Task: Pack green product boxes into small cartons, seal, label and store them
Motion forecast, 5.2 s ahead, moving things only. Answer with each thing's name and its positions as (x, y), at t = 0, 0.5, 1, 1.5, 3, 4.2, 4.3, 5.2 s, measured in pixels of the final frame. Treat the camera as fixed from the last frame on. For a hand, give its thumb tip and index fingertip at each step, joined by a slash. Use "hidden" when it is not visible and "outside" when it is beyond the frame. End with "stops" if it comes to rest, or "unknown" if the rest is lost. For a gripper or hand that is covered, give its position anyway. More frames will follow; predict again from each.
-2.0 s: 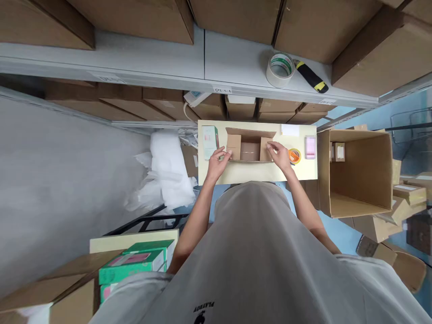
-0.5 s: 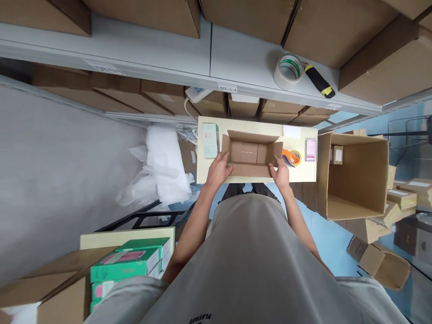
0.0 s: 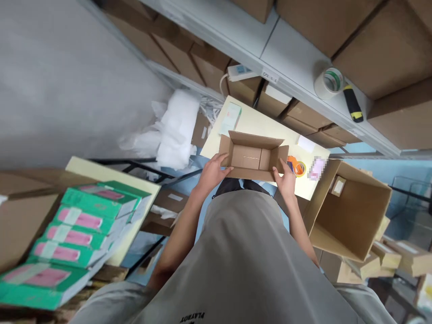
small brown cardboard carton: (252, 157) (202, 182) (85, 250) outside outside outside outside outside
left hand: (231, 167)/(230, 154) (191, 208)/(183, 200) (71, 288)/(73, 278) outside outside outside outside outside
right hand: (274, 166)/(278, 159) (229, 172)/(229, 156) (118, 226)/(100, 199) outside outside outside outside (7, 226)/(22, 222)

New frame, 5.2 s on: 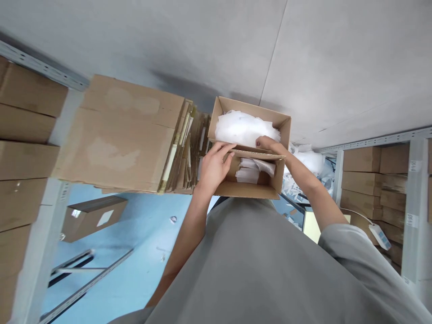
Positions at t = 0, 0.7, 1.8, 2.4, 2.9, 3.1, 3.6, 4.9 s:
small brown cardboard carton: (248, 172) (245, 173) (250, 183) (297, 227) (338, 274) (336, 276) (329, 269) (329, 272)
pale green product box: (339, 228) (339, 228) (339, 228) (339, 228) (339, 228) (339, 228) (339, 228) (335, 278)
white foam sheet: (251, 169) (251, 169) (249, 184) (303, 232) (341, 281) (337, 281) stops
white foam sheet: hidden (254, 159) (262, 171) (304, 218) (339, 275) (336, 279) (334, 276) hidden
left hand: (232, 153)/(237, 146) (231, 153)/(237, 145) (230, 157)/(235, 149) (302, 204)/(304, 194) (350, 255)/(353, 252) (350, 261)/(352, 259) (334, 238)/(335, 223) (328, 263)/(334, 266)
right hand: (260, 149)/(258, 148) (254, 187)/(251, 189) (279, 187)/(278, 191) (314, 242)/(307, 243) (341, 302)/(333, 299) (337, 304)/(328, 297) (332, 299)/(324, 292) (333, 303)/(330, 295)

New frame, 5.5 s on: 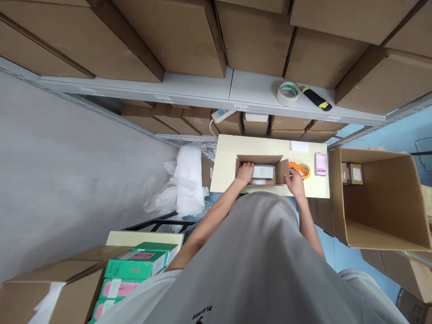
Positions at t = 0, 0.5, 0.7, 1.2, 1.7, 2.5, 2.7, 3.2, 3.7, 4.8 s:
small brown cardboard carton: (261, 171) (260, 171) (260, 172) (220, 201) outside outside outside outside outside outside
pale green product box: (261, 172) (257, 173) (256, 172) (210, 208) outside outside hidden hidden hidden hidden
white foam sheet: (259, 182) (259, 182) (256, 182) (215, 218) outside outside hidden hidden hidden hidden
left hand: (247, 173)/(254, 168) (239, 173)/(236, 165) (237, 175)/(236, 175) (190, 216)/(191, 218) outside outside outside outside outside outside
right hand: (285, 175)/(284, 173) (284, 174)/(284, 174) (283, 174)/(284, 176) (254, 187)/(257, 189) (97, 298)/(123, 280) outside outside outside outside outside

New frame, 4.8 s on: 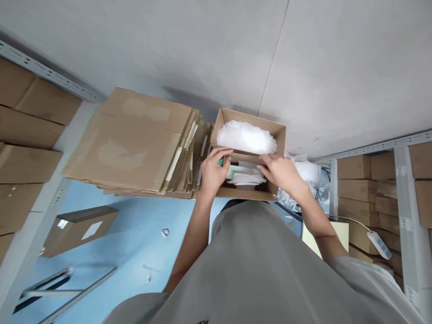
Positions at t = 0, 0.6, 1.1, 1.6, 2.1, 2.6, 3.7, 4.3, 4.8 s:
small brown cardboard carton: (247, 176) (248, 177) (248, 178) (244, 175) (249, 178) (262, 186) (344, 290) (339, 284) (340, 285)
white foam sheet: hidden hidden (236, 130) (238, 173) (246, 178) (258, 190) (343, 289) (342, 284) hidden
left hand: (228, 157)/(234, 152) (229, 158)/(233, 153) (228, 157)/(233, 152) (228, 157)/(234, 151) (229, 167)/(225, 148) (233, 181)/(231, 181) (342, 270)/(342, 270) (335, 271)/(345, 262) (337, 268)/(341, 267)
right hand: (261, 166)/(261, 162) (225, 136)/(229, 127) (245, 136)/(244, 137) (247, 183)/(243, 182) (274, 186)/(278, 188) (290, 205)/(289, 209) (341, 315)/(337, 314) (338, 304)/(340, 304) (340, 309)/(342, 306)

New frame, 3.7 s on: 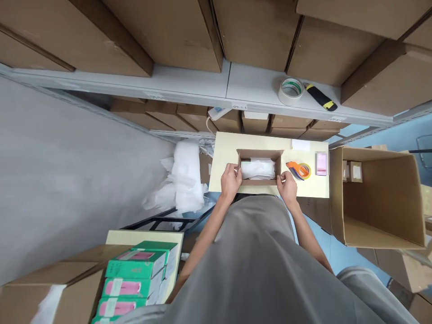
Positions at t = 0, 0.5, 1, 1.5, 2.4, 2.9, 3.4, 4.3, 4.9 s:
orange and blue tape dispenser: (298, 170) (298, 170) (298, 170) (298, 170) (298, 170) (298, 169) (299, 163) (259, 168) (266, 174)
left hand: (239, 169)/(240, 169) (245, 172)/(237, 158) (242, 170)/(242, 163) (241, 168)/(241, 169) (240, 168)/(241, 167) (248, 163)/(252, 163) (257, 171)/(261, 169) (244, 177)/(243, 168) (239, 189)/(244, 182)
right hand: (278, 176)/(279, 178) (273, 174)/(279, 164) (277, 171)/(277, 165) (277, 168)/(280, 168) (276, 169)/(279, 167) (294, 177)/(297, 172) (296, 170)/(297, 168) (254, 183)/(254, 172) (270, 182)/(265, 185)

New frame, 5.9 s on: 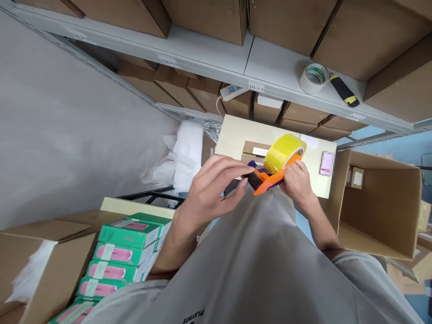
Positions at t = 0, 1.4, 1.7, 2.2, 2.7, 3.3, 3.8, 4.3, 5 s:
small brown cardboard carton: (259, 152) (259, 152) (259, 152) (259, 152) (259, 152) (259, 152) (259, 152) (260, 156) (267, 156)
orange and blue tape dispenser: (277, 166) (267, 182) (268, 180) (272, 179) (261, 175) (263, 154) (259, 154) (260, 157) (286, 155)
left hand: (244, 180)/(255, 171) (239, 190)/(248, 191) (241, 188)/(249, 189) (237, 190)/(257, 189) (222, 177)/(234, 178) (228, 151)/(229, 152) (235, 154)/(235, 154) (246, 155)/(242, 150) (251, 154)/(243, 154)
right hand: (278, 172)/(273, 172) (269, 191)/(266, 190) (272, 187)/(267, 188) (275, 183)/(272, 187) (262, 190)/(262, 187) (265, 163)/(275, 164) (258, 162)/(270, 164) (259, 165)/(270, 166) (283, 165)/(291, 169)

